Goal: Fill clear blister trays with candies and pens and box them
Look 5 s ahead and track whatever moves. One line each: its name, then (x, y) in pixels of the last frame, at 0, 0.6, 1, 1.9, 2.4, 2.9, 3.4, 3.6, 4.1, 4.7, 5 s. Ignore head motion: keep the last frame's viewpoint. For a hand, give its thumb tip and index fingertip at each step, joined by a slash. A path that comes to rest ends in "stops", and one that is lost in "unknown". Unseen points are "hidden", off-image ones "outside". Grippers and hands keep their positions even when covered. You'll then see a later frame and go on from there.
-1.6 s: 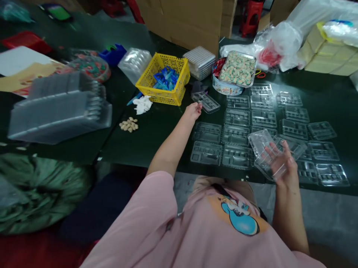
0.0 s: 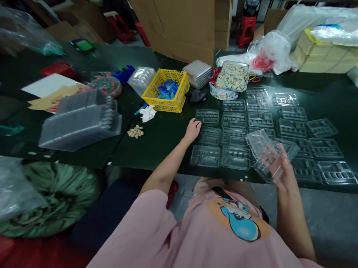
clear blister tray: (269, 164) (276, 155) (298, 158) outside outside outside stops
clear blister tray: (260, 144) (272, 141) (286, 146) (281, 138) (269, 141) (265, 143) (260, 141) (262, 138) (277, 141) (282, 142) (284, 143)
left hand: (201, 123)/(202, 123) (271, 175)/(274, 164) (304, 172)/(294, 171) (302, 154)/(302, 147) (271, 130)/(269, 124) (264, 135)/(267, 128) (261, 134)/(248, 126) (263, 131)/(251, 123) (282, 140)/(276, 126) (280, 140)/(272, 128) (289, 149)/(282, 147)
right hand: (284, 159)/(279, 144) (287, 159)/(284, 143) (326, 172)/(317, 161) outside outside (352, 161)/(357, 155) (266, 143)/(268, 135) (268, 142)/(268, 134) (284, 144)/(279, 134) (287, 152)/(284, 133) (281, 152)/(284, 134)

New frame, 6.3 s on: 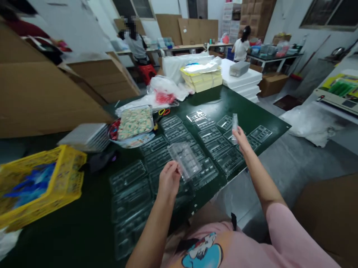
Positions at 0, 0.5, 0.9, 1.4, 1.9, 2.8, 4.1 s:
clear blister tray: (225, 122) (225, 122) (225, 122) (225, 121) (237, 113) stops
clear blister tray: (185, 160) (192, 153) (197, 151) (196, 152) (194, 153) (204, 143) (178, 147)
left hand: (178, 163)/(177, 167) (185, 155)/(185, 159) (192, 152)/(190, 157) (191, 153)/(189, 157) (188, 154)/(187, 158) (203, 143)/(203, 146) (171, 152)/(173, 156)

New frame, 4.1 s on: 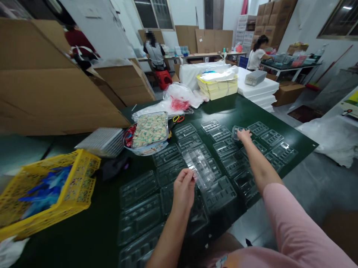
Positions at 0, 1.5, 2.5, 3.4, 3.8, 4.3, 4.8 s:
clear blister tray: (200, 166) (213, 156) (215, 166) (219, 169) (217, 171) (214, 173) (214, 167)
left hand: (193, 172)/(193, 176) (208, 162)/(206, 165) (217, 168)/(214, 170) (219, 170)/(218, 172) (218, 172)/(217, 173) (210, 167)/(209, 166) (211, 171)/(205, 169)
right hand: (237, 131)/(243, 131) (219, 157)/(215, 147) (217, 172)/(214, 155) (220, 174)/(214, 159) (219, 176)/(213, 159) (218, 183)/(214, 162) (211, 184)/(216, 157)

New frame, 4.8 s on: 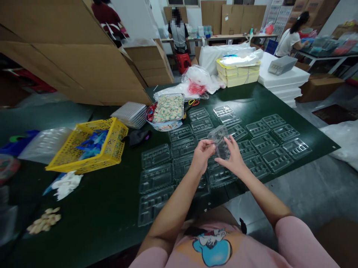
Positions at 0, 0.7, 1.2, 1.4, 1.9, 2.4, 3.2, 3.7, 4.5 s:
clear blister tray: (220, 142) (234, 118) (256, 106) (256, 106) (265, 107) (264, 108) (264, 108) (264, 108) hidden
clear blister tray: (223, 111) (223, 111) (223, 111) (223, 111) (223, 111) (221, 110) (242, 106) (242, 105) hidden
clear blister tray: (230, 120) (230, 120) (230, 120) (230, 120) (230, 120) (231, 117) (249, 114) (247, 114) hidden
left hand: (216, 147)/(211, 146) (210, 142)/(208, 138) (206, 148)/(206, 148) (206, 146)/(205, 146) (204, 148)/(204, 149) (204, 150)/(204, 149) (204, 152)/(204, 152) (192, 160)/(193, 157) (130, 172)/(129, 167)
right hand: (215, 160)/(223, 138) (239, 126)/(238, 121) (251, 110)/(257, 108) (249, 113)/(250, 110) (258, 113)/(257, 111) (219, 122)/(222, 112) (238, 114)/(240, 110) (230, 133)/(227, 126) (194, 135)/(193, 131)

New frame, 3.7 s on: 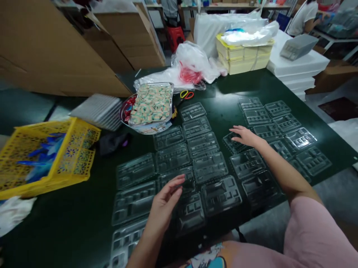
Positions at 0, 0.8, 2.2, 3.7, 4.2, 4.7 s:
stack of clear blister trays: (98, 111) (98, 111) (98, 119) (59, 95) outside outside
left hand: (181, 189)/(183, 182) (84, 215)/(87, 201) outside outside outside unknown
right hand: (232, 139)/(229, 130) (185, 145)/(184, 137) (95, 136)/(91, 116) (53, 94)/(64, 98) outside outside

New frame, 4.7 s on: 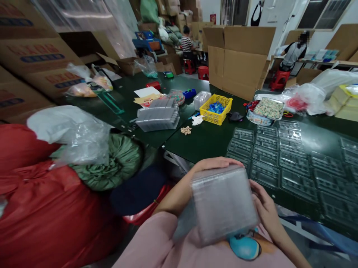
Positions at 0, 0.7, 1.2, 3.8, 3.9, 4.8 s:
stack of clear blister trays: (225, 204) (260, 238) (266, 148) hidden hidden hidden
right hand: (253, 197)/(248, 187) (265, 214)/(259, 217) (274, 163)/(269, 168) unknown

